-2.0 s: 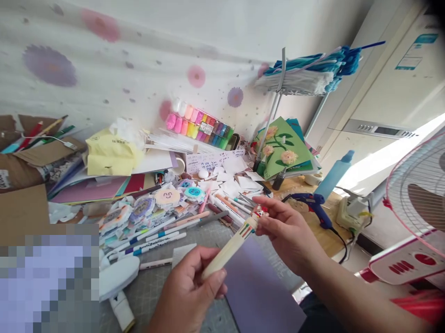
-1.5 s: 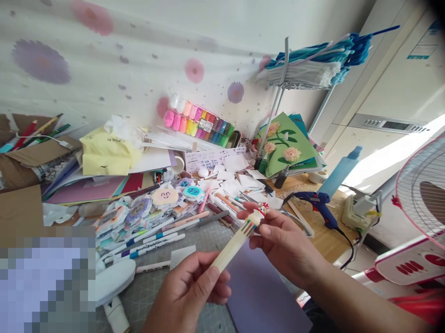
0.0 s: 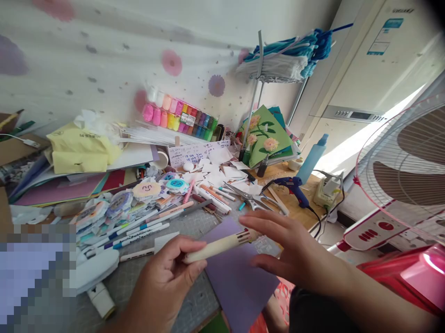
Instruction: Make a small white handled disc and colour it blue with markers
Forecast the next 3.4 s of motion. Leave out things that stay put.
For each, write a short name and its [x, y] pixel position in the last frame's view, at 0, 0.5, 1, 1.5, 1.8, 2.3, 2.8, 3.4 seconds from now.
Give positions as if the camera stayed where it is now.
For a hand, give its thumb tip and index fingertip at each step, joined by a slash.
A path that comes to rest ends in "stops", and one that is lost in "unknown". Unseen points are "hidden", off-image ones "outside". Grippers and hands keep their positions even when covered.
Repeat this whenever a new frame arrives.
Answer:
cream multicolour ballpoint pen: [222, 245] [217, 247] [217, 236] [224, 243] [233, 246] [224, 236] stops
left hand: [206, 259]/[201, 250] [205, 255]/[207, 248] [203, 249]/[202, 243] [213, 265]/[210, 267] [215, 269]/[213, 268] [207, 256]/[198, 260] [203, 260]/[194, 264] [199, 262]/[194, 265]
right hand: [254, 256]/[242, 223] [245, 247]/[234, 234] [247, 243]/[242, 216] [235, 251]/[228, 229] [217, 270]/[214, 257] [256, 200]/[241, 204] [243, 225]/[235, 214] [245, 223]/[234, 219]

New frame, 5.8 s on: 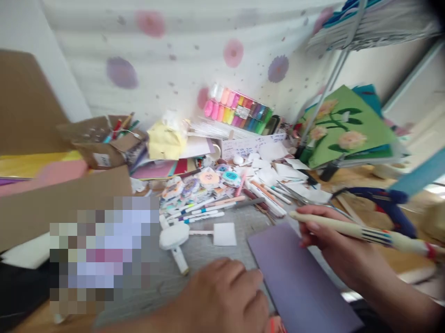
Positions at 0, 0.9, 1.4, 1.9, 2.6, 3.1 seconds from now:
cream multicolour ballpoint pen: [358, 232] [325, 265] [322, 260] [303, 238] [294, 235] [295, 234]
purple paper sheet: [299, 282] [299, 282] [299, 282] [298, 291] [291, 284] [291, 284]
left hand: [246, 298]/[252, 299] [274, 319]/[280, 306] [278, 324]/[281, 307] [272, 308]/[289, 311] [273, 302]/[280, 298] [272, 304]/[282, 300]
right hand: [308, 221]/[301, 215] [277, 260]/[293, 269] [274, 257]/[292, 267] [259, 241]/[275, 247] [257, 237]/[272, 245] [257, 238]/[272, 245]

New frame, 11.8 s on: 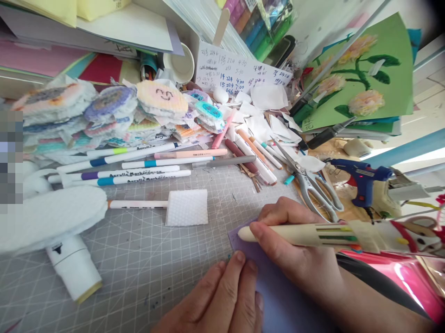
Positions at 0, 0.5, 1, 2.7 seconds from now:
cream multicolour ballpoint pen: [325, 235] [348, 228] [408, 210] hidden
right hand: [254, 227]/[270, 239] [281, 217]/[289, 222] [407, 181]/[375, 217] unknown

